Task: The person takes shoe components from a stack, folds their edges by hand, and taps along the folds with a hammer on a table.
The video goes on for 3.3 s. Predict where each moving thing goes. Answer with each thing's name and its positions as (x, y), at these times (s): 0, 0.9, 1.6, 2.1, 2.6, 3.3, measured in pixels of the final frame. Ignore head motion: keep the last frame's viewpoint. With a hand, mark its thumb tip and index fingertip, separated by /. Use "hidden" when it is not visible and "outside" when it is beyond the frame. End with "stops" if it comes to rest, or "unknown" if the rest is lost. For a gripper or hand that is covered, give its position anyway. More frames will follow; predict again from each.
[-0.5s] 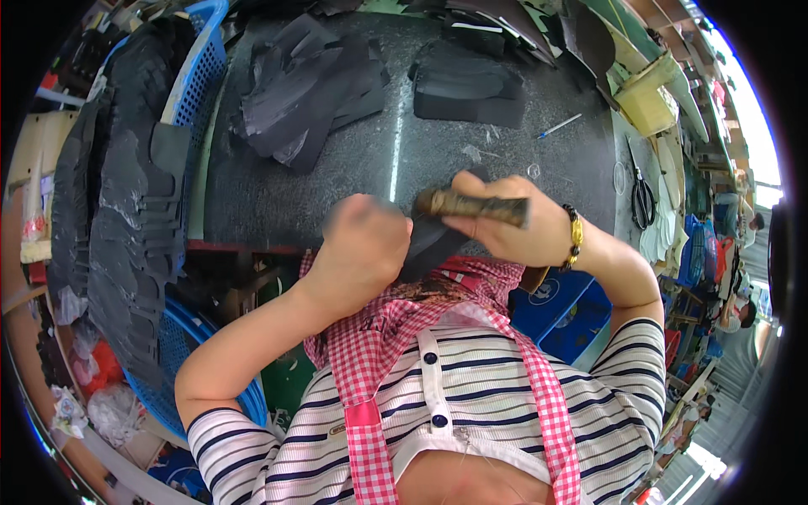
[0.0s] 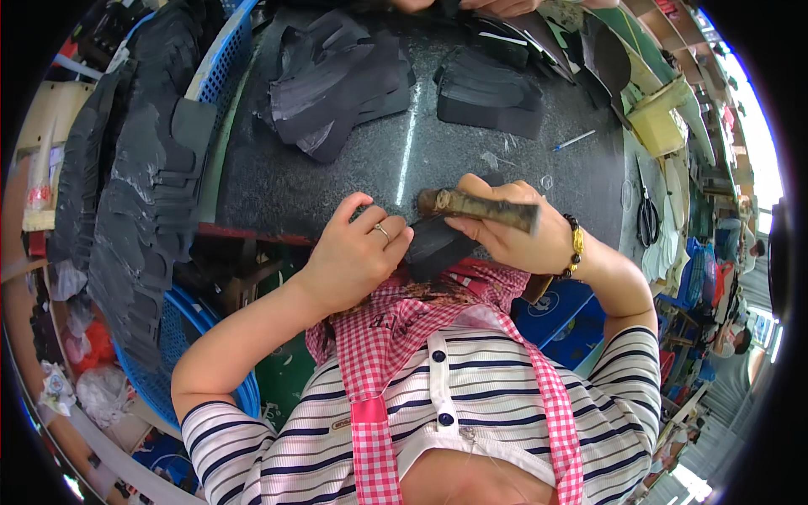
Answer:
wooden-handled hammer: (475, 207) (542, 72) (488, 37) (482, 32) (537, 154) (523, 227)
black shoe component: (436, 246) (402, 132) (331, 84) stops
black shoe component: (490, 111) (490, 111) (490, 111) (505, 122) (459, 229) (449, 237)
left hand: (389, 250)/(406, 231) (362, 152)/(350, 138) (457, 74)/(452, 68) (467, 92)/(469, 88) (422, 213)/(430, 201) (457, 204)/(461, 197)
right hand: (453, 236)/(456, 206) (519, 83)/(519, 89) (478, 63)/(480, 65) (475, 60)/(477, 61) (517, 172)/(505, 162) (507, 243)/(506, 221)

